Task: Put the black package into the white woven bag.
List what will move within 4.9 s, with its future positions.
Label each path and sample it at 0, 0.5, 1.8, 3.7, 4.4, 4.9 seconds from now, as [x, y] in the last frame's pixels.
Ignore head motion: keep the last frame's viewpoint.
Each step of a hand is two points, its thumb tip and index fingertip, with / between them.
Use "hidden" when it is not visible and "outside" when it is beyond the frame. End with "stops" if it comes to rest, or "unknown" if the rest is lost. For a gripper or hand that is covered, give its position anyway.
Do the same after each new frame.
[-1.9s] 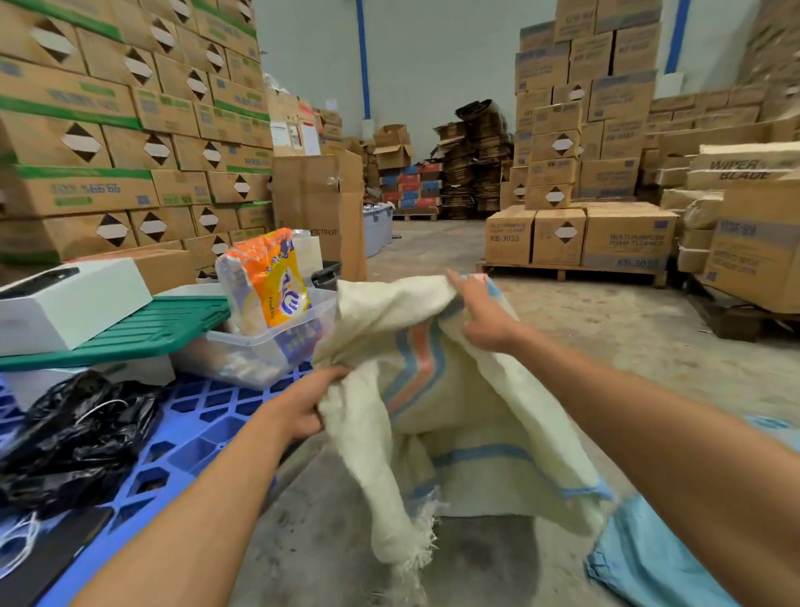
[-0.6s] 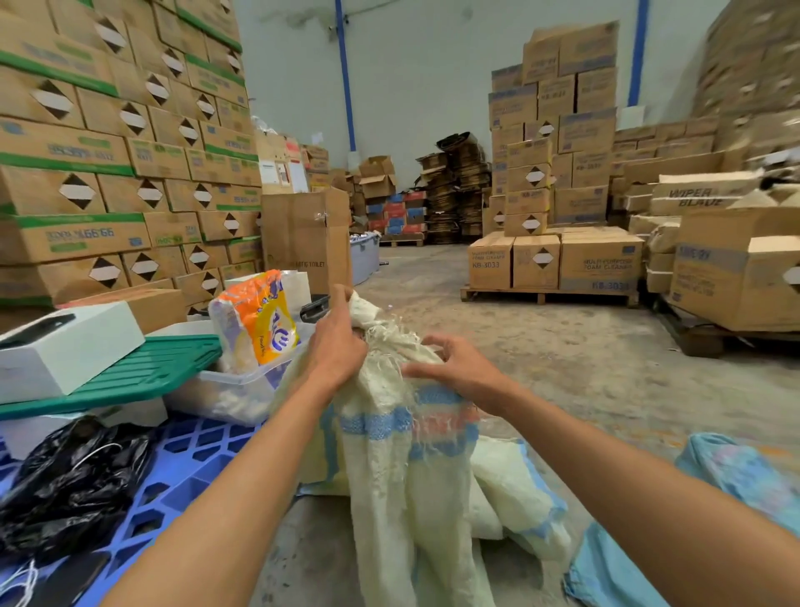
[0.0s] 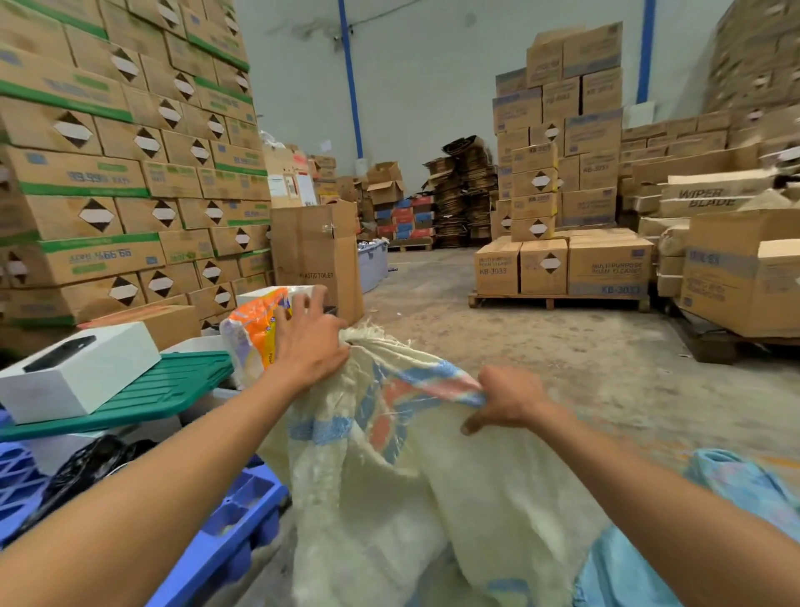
white woven sack with blue and red stripes: [419, 469] [419, 480] [444, 480] [386, 514] [457, 497] [495, 502]
left hand: [343, 344]/[346, 325] [319, 354]/[330, 347] [301, 361]/[305, 357] [331, 352]/[341, 349] [392, 426]/[403, 413] [470, 477]/[403, 441]
right hand: [463, 428]/[482, 395] [489, 420]/[490, 370] [555, 385]/[548, 395] [463, 526]/[450, 487] [523, 360]/[506, 366] [538, 331]/[514, 331]

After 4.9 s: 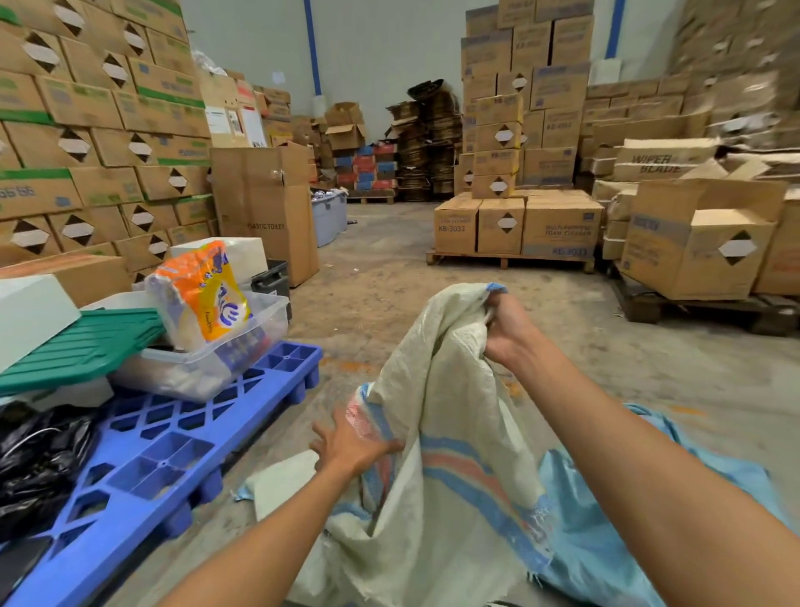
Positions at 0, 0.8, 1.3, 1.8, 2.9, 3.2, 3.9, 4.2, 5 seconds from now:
white woven sack with blue and red stripes: [425, 463] [390, 452] [399, 443] [402, 424] [406, 423] [415, 434] [375, 388] [388, 385] [378, 425]
left hand: [404, 439]/[342, 405] [307, 354]/[308, 373] [280, 337]/[266, 353] [293, 320]/[293, 331] [305, 330]/[313, 336] [316, 330]/[321, 344] [249, 335]/[227, 325] [258, 328]/[262, 338] [252, 289]/[278, 291]
right hand: [475, 298]/[453, 297] [529, 353]/[520, 362] [514, 421]/[502, 355] [525, 341]/[512, 343] [524, 358]/[516, 352] [562, 335]/[559, 346] [560, 332]/[561, 322] [539, 341]/[524, 338] [565, 370]/[560, 393]

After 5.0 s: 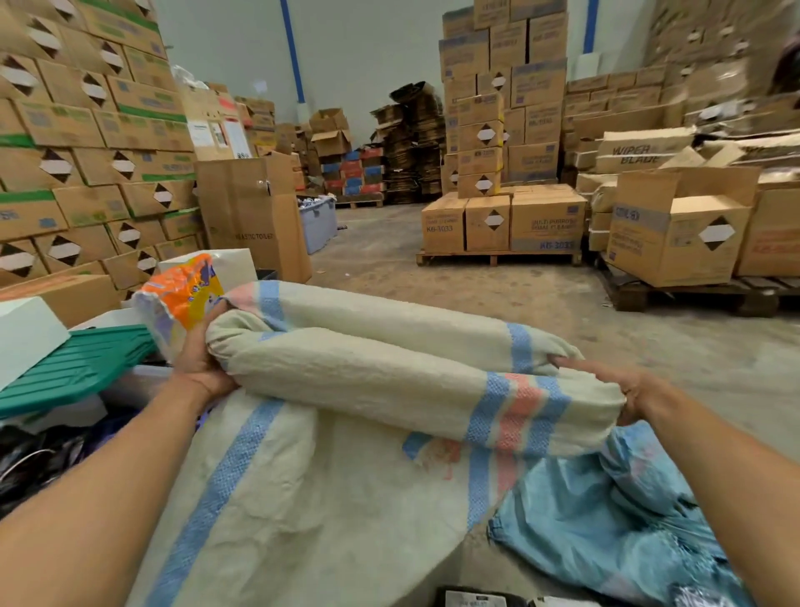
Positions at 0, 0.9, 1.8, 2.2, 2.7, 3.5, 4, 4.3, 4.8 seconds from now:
white woven sack with blue and red stripes: [362, 426] [377, 430] [411, 411] [424, 409] [396, 410] [404, 442] [391, 415] [392, 416] [381, 478]
left hand: [232, 300]/[259, 301] [274, 347]/[270, 360] [276, 335]/[270, 336] [269, 308]/[274, 326] [272, 356]/[266, 332] [254, 392]/[272, 394] [247, 351]/[260, 344] [247, 371]/[239, 361] [245, 412]/[254, 413]
right hand: [541, 362]/[539, 385] [550, 350]/[539, 353] [524, 348]/[519, 360] [597, 346]/[594, 349] [536, 358]/[531, 347] [544, 376]/[519, 373] [497, 410]/[477, 342] [504, 372]/[493, 352] [480, 398]/[480, 409]

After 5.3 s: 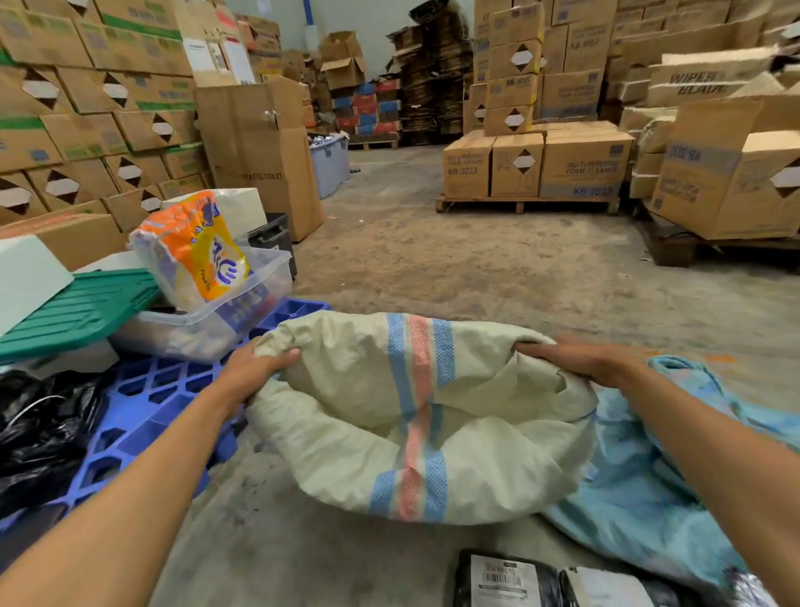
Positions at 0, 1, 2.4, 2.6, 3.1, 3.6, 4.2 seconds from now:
white woven sack with blue and red stripes: [419, 419] [372, 453] [377, 471] [390, 477] [380, 484] [383, 489] [392, 493]
left hand: [308, 352]/[292, 346] [291, 450]/[297, 449] [276, 418]/[267, 406] [298, 423]/[294, 416] [286, 432]/[276, 419] [286, 441]/[255, 420] [401, 506]/[389, 450]
right hand: [516, 344]/[521, 357] [441, 454]/[449, 372] [398, 527]/[405, 527] [331, 494]/[326, 492] [351, 497]/[360, 498] [429, 507]/[427, 491] [450, 514]/[451, 505]

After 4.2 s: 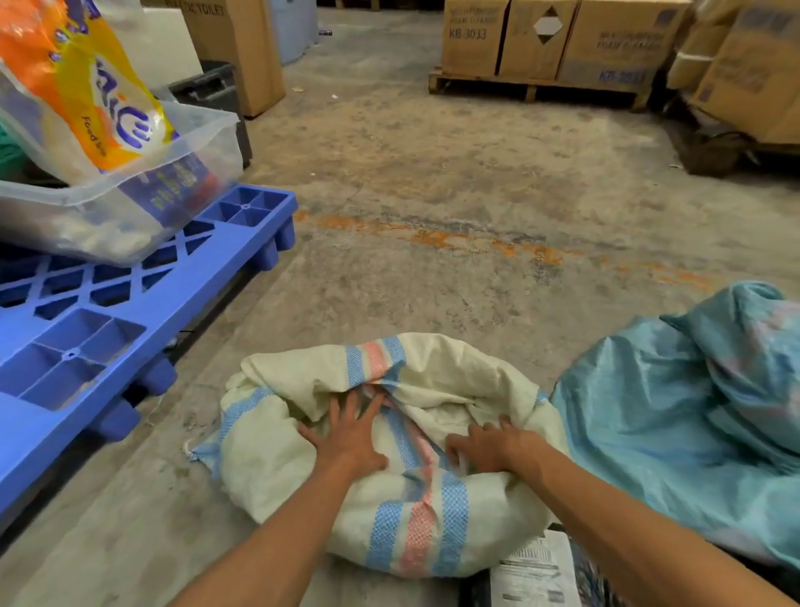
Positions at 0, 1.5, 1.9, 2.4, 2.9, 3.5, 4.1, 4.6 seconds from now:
white woven sack with blue and red stripes: [388, 451] [404, 463] stops
black package with white label: [528, 573] [528, 573] [517, 601] [547, 600] [565, 464] [378, 404] [368, 445] [370, 448]
black package with white label: [662, 570] [662, 570] outside [721, 594] [780, 434] [516, 342] [462, 372] [479, 384]
left hand: [395, 456]/[379, 388] outside/[578, 530] outside/[551, 496] outside/[574, 525] [604, 483]/[575, 414] [394, 396]/[375, 342] [372, 430]/[365, 388] [366, 431]/[381, 377]
right hand: [457, 468]/[456, 454] outside/[630, 527] outside/[656, 534] outside/[705, 487] outside [528, 348]/[532, 308] [463, 366]/[471, 338] [479, 374]/[514, 371]

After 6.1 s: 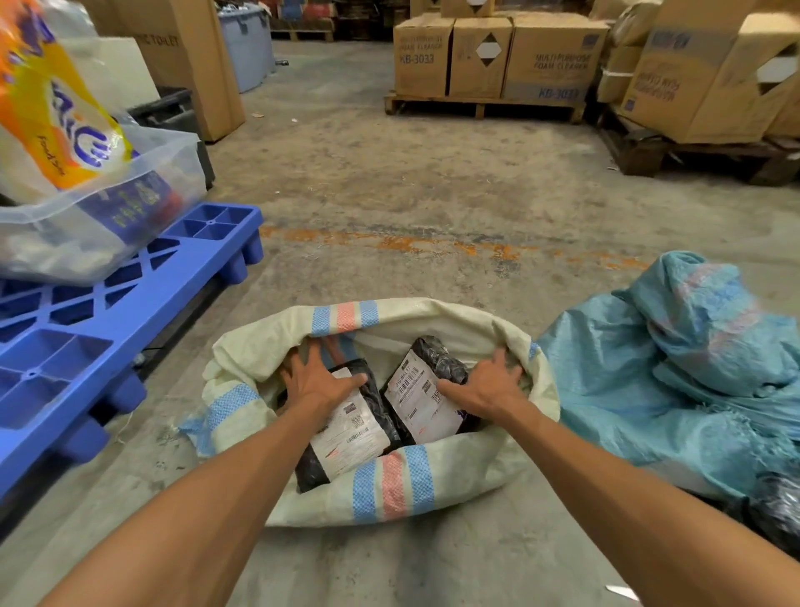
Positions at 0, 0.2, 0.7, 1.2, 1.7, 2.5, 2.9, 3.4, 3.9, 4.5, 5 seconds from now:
white woven sack with blue and red stripes: [381, 413] [381, 413] [375, 411] [399, 401] [404, 423] [391, 403] [395, 411] [398, 418] [388, 421] [394, 425] [411, 418]
black package with white label: [345, 428] [346, 431] [340, 415] [340, 415] [340, 415] [340, 415] [340, 415] [340, 415] [347, 428] [354, 423] [374, 414]
black package with white label: [428, 394] [435, 391] [458, 401] [464, 400] [462, 412] [462, 406] [476, 395] [480, 402] stops
left hand: [367, 375]/[313, 335] [368, 373]/[311, 336] [443, 390]/[399, 366] [470, 385]/[426, 400] [466, 392]/[419, 387] [461, 391]/[429, 380] [460, 363]/[443, 375] [460, 379]/[436, 384] [372, 396]/[340, 395] [352, 390]/[282, 405] [368, 362]/[345, 375]
right hand: [433, 382]/[471, 393] [459, 380]/[484, 366] [487, 376]/[506, 335] [530, 342]/[534, 322] [554, 381]/[561, 372] [540, 332]/[549, 313] [529, 352]/[541, 337] [508, 361]/[531, 346] [478, 350]/[454, 319] [491, 336]/[472, 305] [495, 319]/[486, 300]

